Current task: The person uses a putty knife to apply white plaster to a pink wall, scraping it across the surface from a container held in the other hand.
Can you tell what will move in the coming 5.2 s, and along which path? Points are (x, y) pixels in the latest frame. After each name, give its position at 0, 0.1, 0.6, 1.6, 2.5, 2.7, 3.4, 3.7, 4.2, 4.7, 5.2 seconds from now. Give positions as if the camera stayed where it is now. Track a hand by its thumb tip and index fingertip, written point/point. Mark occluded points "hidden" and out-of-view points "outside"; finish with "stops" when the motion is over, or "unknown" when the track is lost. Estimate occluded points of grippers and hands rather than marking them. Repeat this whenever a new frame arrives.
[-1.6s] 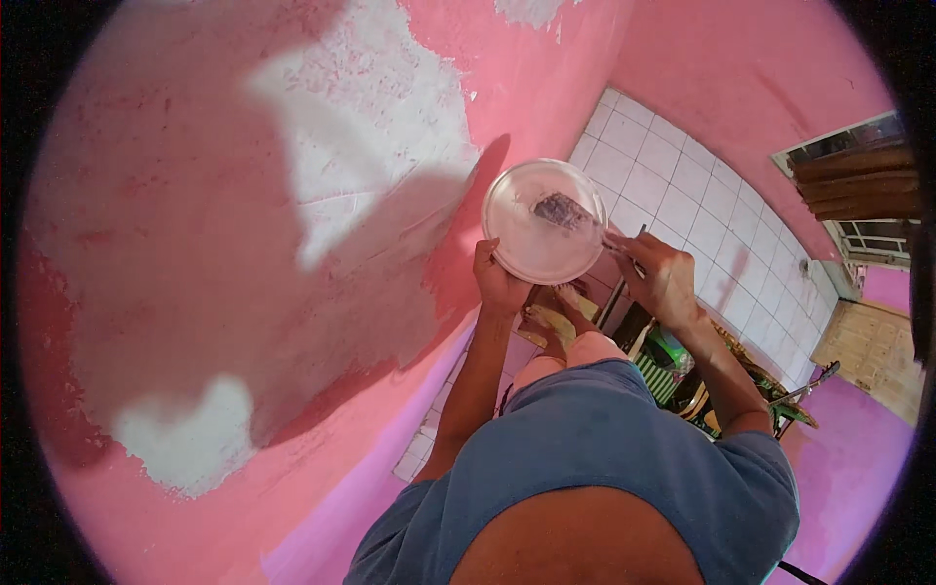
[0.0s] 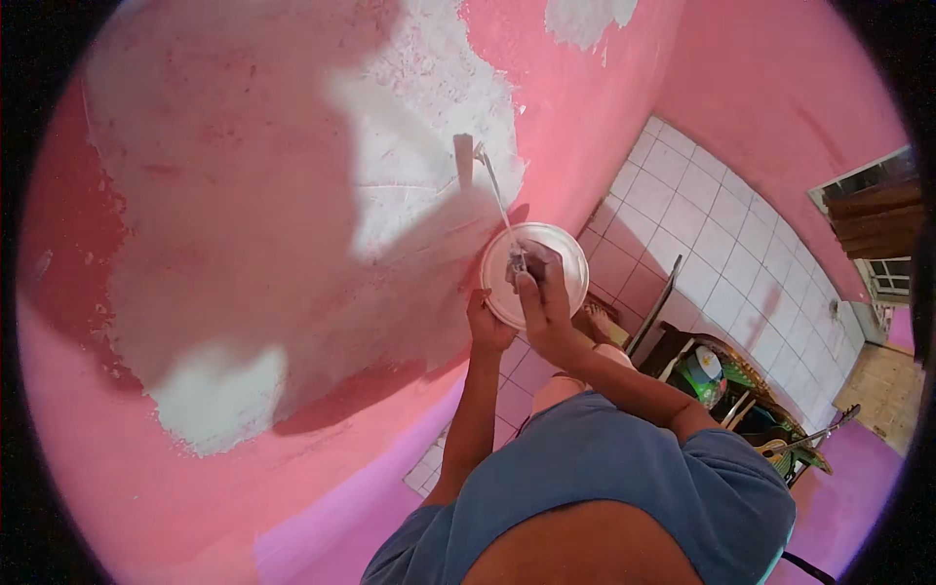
metal putty knife: (503, 216) (487, 224) (444, 239) (460, 255) (444, 278) (510, 274) (468, 211) (517, 136) (611, 246) (587, 269) (608, 246)
round white plaster container: (537, 273) (529, 282) (531, 296) (544, 316) (528, 302) (521, 308) (523, 307) (525, 310) (535, 296) (562, 274) (542, 285)
left hand: (486, 286)/(505, 261) (476, 299)/(493, 273) (479, 310)/(490, 290) (490, 321)/(507, 306) (482, 317)/(495, 293) (469, 332)/(489, 311) (479, 328)/(495, 303) (479, 330)/(497, 304) (478, 304)/(502, 282) (504, 287)/(527, 263) (480, 298)/(506, 272)
right hand: (525, 275)/(521, 252) (494, 285)/(500, 257) (442, 278)/(452, 255) (466, 310)/(473, 278) (459, 320)/(462, 291) (525, 328)/(523, 302) (512, 189)/(501, 176) (564, 126)/(554, 110) (643, 240)/(642, 227) (613, 280)/(612, 274) (640, 256)/(638, 245)

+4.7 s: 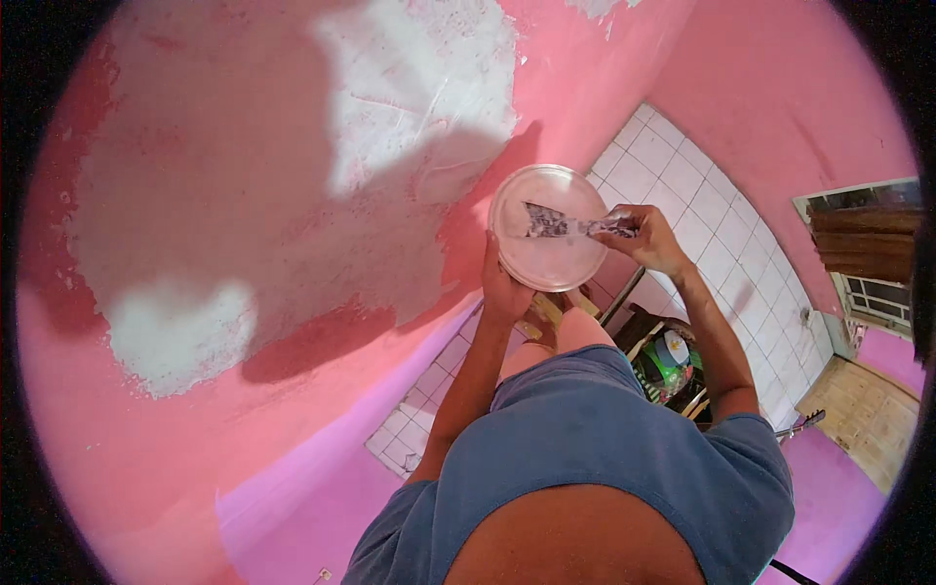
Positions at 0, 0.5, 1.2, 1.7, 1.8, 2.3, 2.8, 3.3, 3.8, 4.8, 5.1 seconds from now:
metal putty knife: (575, 225) (598, 205) (562, 226) (556, 257) (560, 251) (496, 192) (443, 94) (472, 95) (473, 91) (520, 83) (454, 53)
round white plaster container: (548, 228) (528, 236) (531, 274) (535, 277) (527, 268) (490, 256) (502, 253) (515, 265) (521, 271) stops
left hand: (489, 235)/(513, 215) (464, 243)/(491, 220) (482, 240)/(509, 236) (484, 238)/(512, 236) (468, 239)/(494, 233) (433, 248)/(457, 233) (439, 243)/(462, 227) (472, 255)/(484, 239) (467, 255)/(489, 245) (472, 263)/(491, 253) (473, 261)/(486, 247)
right hand: (601, 239)/(600, 233) (630, 218)/(628, 207) (595, 225)/(592, 208) (585, 253)/(579, 236) (591, 246)/(585, 233) (534, 242)/(512, 219) (467, 156)/(465, 118) (488, 141)/(484, 100) (498, 136)/(491, 97) (537, 123)/(527, 87) (502, 103)/(481, 63)

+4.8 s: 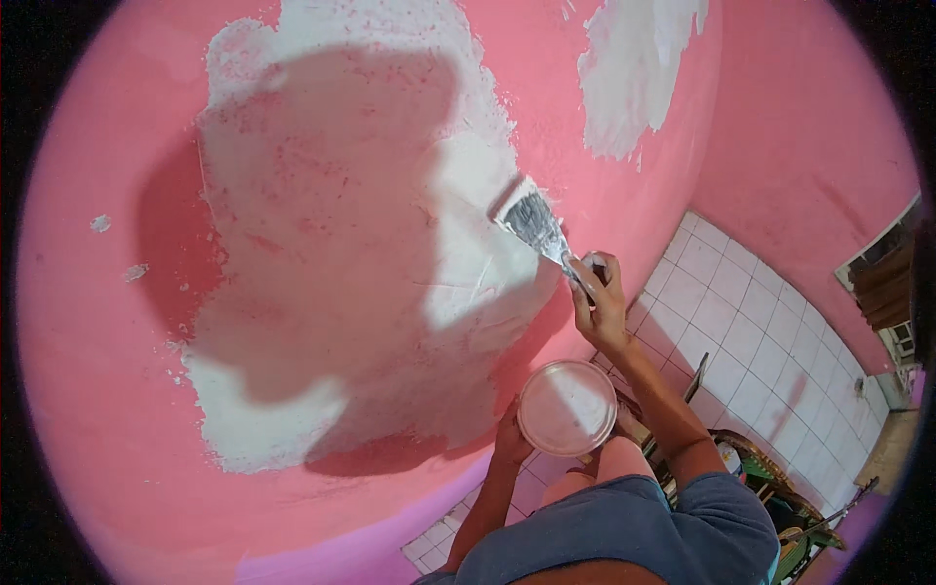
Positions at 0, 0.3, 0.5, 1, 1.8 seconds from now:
metal putty knife: (554, 246) (495, 226) (548, 269) (533, 281) (525, 202)
right hand: (571, 280)/(560, 251) (539, 268)/(517, 238) (569, 299)/(555, 275) (555, 305)/(541, 288) (561, 257)/(547, 223)

